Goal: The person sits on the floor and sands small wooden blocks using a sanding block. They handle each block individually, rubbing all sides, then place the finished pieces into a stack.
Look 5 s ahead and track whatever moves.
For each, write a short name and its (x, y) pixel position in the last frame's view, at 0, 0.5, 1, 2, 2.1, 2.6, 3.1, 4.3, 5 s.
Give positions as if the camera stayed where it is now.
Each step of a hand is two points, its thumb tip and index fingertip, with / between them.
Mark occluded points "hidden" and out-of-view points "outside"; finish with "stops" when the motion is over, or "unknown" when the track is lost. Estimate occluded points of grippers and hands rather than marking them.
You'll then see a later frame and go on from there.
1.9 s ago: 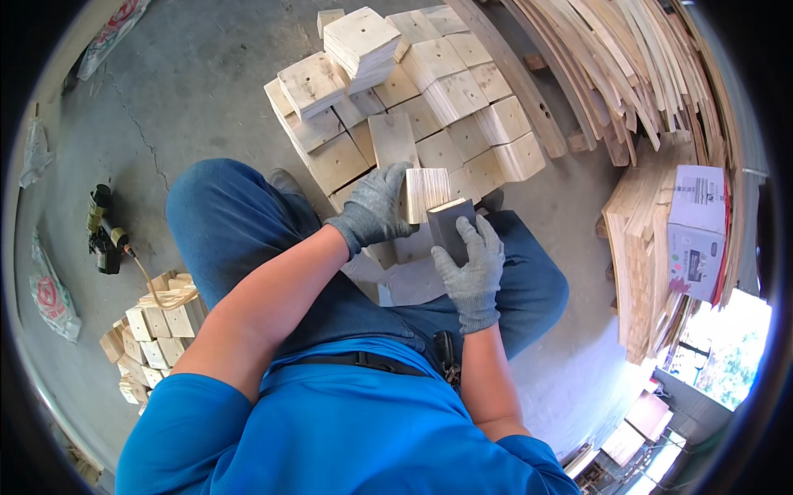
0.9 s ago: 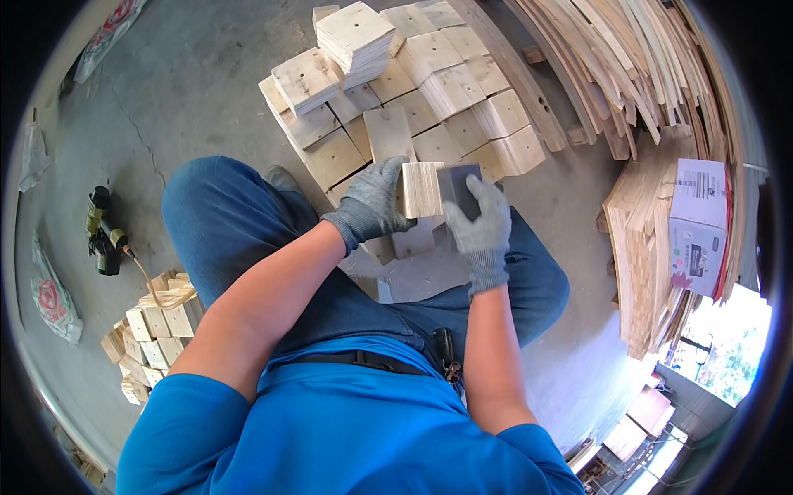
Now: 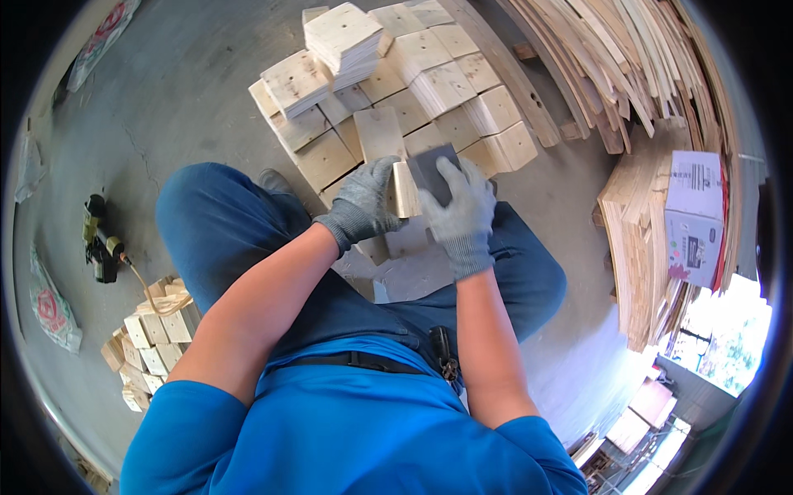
dark gray sanding block: (437, 177) (432, 211) (441, 181) (455, 221) stops
left hand: (402, 216)/(397, 160) (402, 218)/(397, 162) (401, 217)/(397, 161) (401, 221)/(396, 156) (400, 218)/(400, 155) (400, 212)/(403, 151) (407, 213)/(405, 160) (399, 233)/(397, 161) (400, 218)/(391, 157)
right hand: (424, 195)/(443, 162) (419, 234)/(437, 199) (429, 202)/(451, 170) (452, 217)/(465, 201) (451, 217)/(464, 201) (448, 215)/(462, 200) (445, 217)/(462, 202) stops

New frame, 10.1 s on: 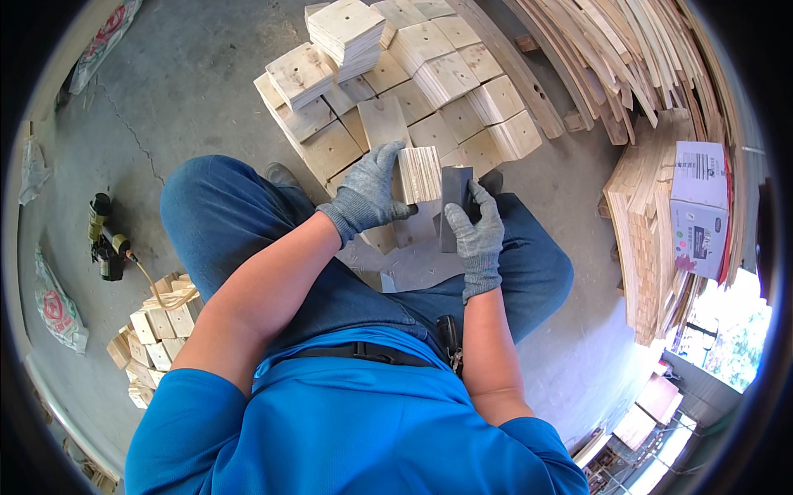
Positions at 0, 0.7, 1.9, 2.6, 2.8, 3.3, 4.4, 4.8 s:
dark gray sanding block: (456, 208) (455, 208) (453, 210) (451, 209) (451, 210) (449, 204) (479, 215) (472, 215)
right hand: (445, 209)/(471, 187) (448, 208)/(470, 186) (453, 205)/(461, 190) (448, 206)/(462, 191) (448, 206)/(465, 190) (439, 214)/(466, 186) (480, 208)/(483, 195) (473, 207)/(480, 194)

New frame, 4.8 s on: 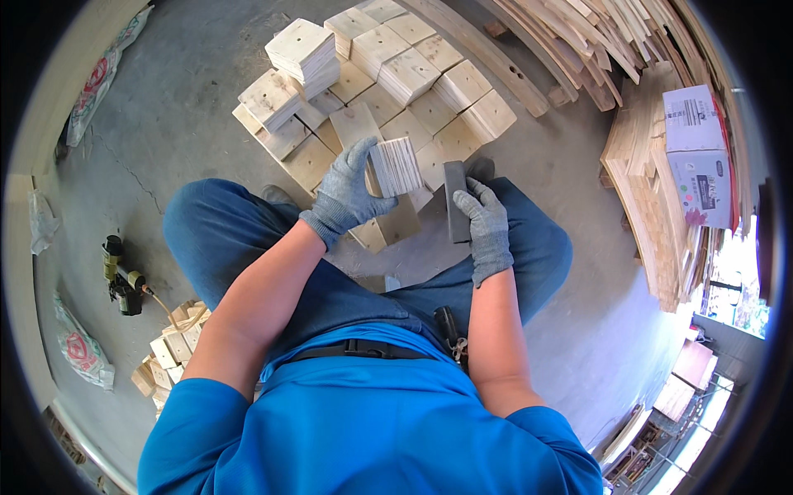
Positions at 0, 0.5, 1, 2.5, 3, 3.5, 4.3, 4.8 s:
bundle of square wooden pieces: (395, 167) (388, 158) (388, 171) (396, 170) (387, 174) (390, 167) (391, 169) (387, 147)
dark gray sanding block: (457, 202) (457, 201) (456, 201) (416, 209) (394, 141) (399, 177) (465, 197) (458, 194)
left hand: (390, 202)/(372, 138) (382, 204)/(384, 152) (387, 215)/(375, 147) (389, 204)/(374, 150) (392, 200)/(372, 147) (393, 206)/(374, 149) (391, 204)/(368, 142) (382, 188)/(371, 127)
right hand: (455, 194)/(463, 180) (456, 193)/(463, 181) (455, 195)/(464, 182) (407, 233)/(418, 194) (384, 159)/(395, 124) (393, 198)/(402, 161) (457, 195)/(477, 175) (450, 193)/(471, 175)

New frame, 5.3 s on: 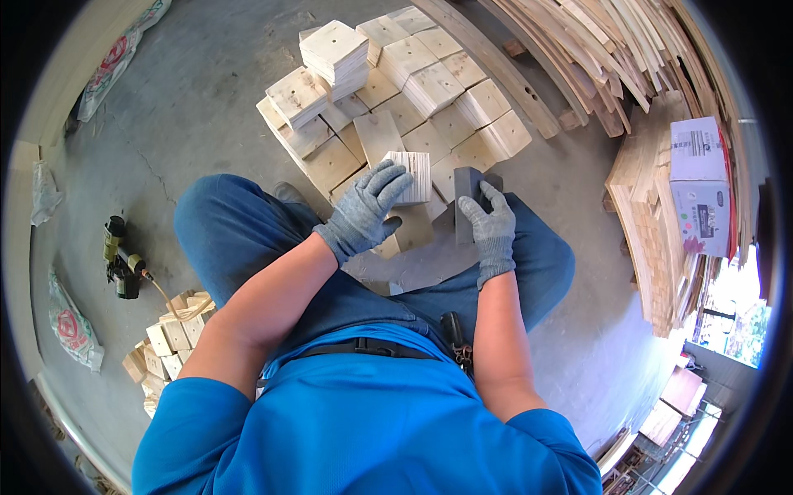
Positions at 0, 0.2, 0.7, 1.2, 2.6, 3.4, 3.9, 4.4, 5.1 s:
bundle of square wooden pieces: (408, 177) (406, 178) (409, 177) (406, 178) (417, 188) (415, 198) (379, 151) (380, 159) (405, 183)
dark gray sanding block: (468, 204) (470, 205) (423, 213) (423, 141) (472, 201) (451, 211) (435, 204) (400, 197) (413, 225)
left hand: (394, 223)/(408, 174) (394, 221)/(387, 154) (402, 211)/(389, 150) (406, 211)/(394, 153) (399, 218)/(402, 158) (412, 227)/(393, 167) (371, 162)/(369, 143) (363, 167)/(372, 152) (378, 184)/(396, 175)
right hand: (460, 202)/(481, 187) (461, 203)/(482, 187) (416, 238)/(434, 201) (412, 158)/(430, 129) (463, 200)/(485, 185) (442, 212)/(463, 193) (425, 211)/(447, 186) (393, 216)/(413, 178) (422, 204)/(416, 189)

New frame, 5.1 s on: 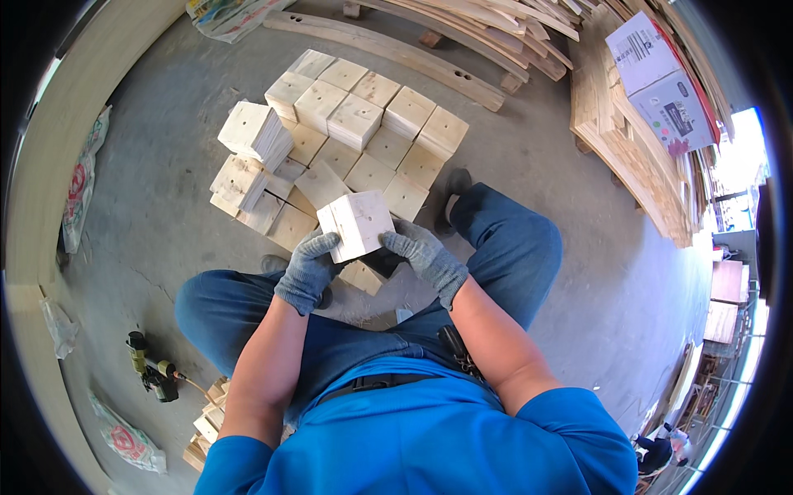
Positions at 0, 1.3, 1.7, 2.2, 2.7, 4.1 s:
bundle of square wooden pieces: (356, 225) (410, 157) (392, 138) stops
dark gray sanding block: (380, 259) (376, 249) (377, 249) (378, 248) (378, 247) (359, 240)
left hand: (331, 237)/(350, 218) (347, 217)/(356, 213) (349, 217)/(357, 214) (350, 217)/(358, 214) (348, 222)/(358, 215) (258, 140)/(226, 104)
right hand: (380, 237)/(375, 223) (419, 162)/(422, 168) (406, 140)/(408, 154) (407, 156)/(409, 157) (400, 219)/(408, 205) (366, 268)/(363, 221)

